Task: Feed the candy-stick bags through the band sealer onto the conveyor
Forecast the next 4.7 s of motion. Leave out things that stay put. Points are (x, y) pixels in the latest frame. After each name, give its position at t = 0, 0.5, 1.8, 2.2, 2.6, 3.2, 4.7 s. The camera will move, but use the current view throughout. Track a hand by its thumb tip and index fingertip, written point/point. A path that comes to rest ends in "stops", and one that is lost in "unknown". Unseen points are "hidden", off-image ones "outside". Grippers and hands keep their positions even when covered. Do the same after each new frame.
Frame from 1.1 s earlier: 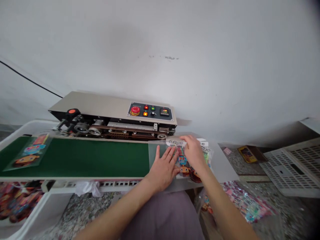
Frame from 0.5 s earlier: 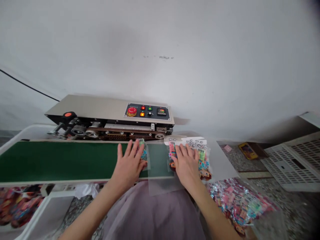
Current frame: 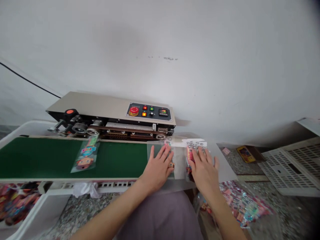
candy-stick bag with cartoon girl: (167, 159) (127, 154) hidden hidden hidden hidden hidden
candy-stick bag with cartoon girl: (194, 161) (175, 158) (78, 153) (78, 153) hidden hidden hidden
candy-stick bag with cartoon girl: hidden hidden (160, 158) (121, 155) (121, 155) hidden hidden
candy-stick bag with cartoon girl: hidden hidden (181, 159) (179, 159) (180, 159) (160, 156) hidden
candy-stick bag with cartoon girl: hidden hidden hidden hidden hidden (185, 158) (85, 155)
left hand: (174, 167)/(174, 153) (172, 165)/(173, 155) (163, 164)/(164, 151) (185, 171)/(187, 157) (184, 172)/(185, 157) (163, 164)/(165, 153) (186, 178)/(181, 154)
right hand: (191, 158)/(191, 149) (180, 154)/(181, 145) (171, 155)/(173, 145) (191, 158)/(191, 148) (184, 146)/(178, 143) (176, 154)/(177, 145) (184, 151)/(180, 145)

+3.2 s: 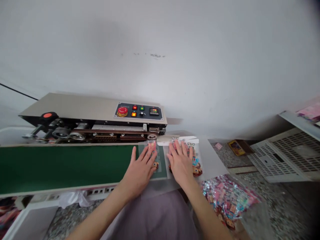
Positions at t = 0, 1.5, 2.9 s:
candy-stick bag with cartoon girl: (178, 157) (68, 162) hidden
candy-stick bag with cartoon girl: hidden (174, 161) (108, 159)
left hand: (155, 165)/(158, 153) (179, 177)/(174, 154) (178, 165)/(177, 152)
right hand: (169, 153)/(169, 144) (176, 150)/(173, 144) (187, 155)/(188, 146)

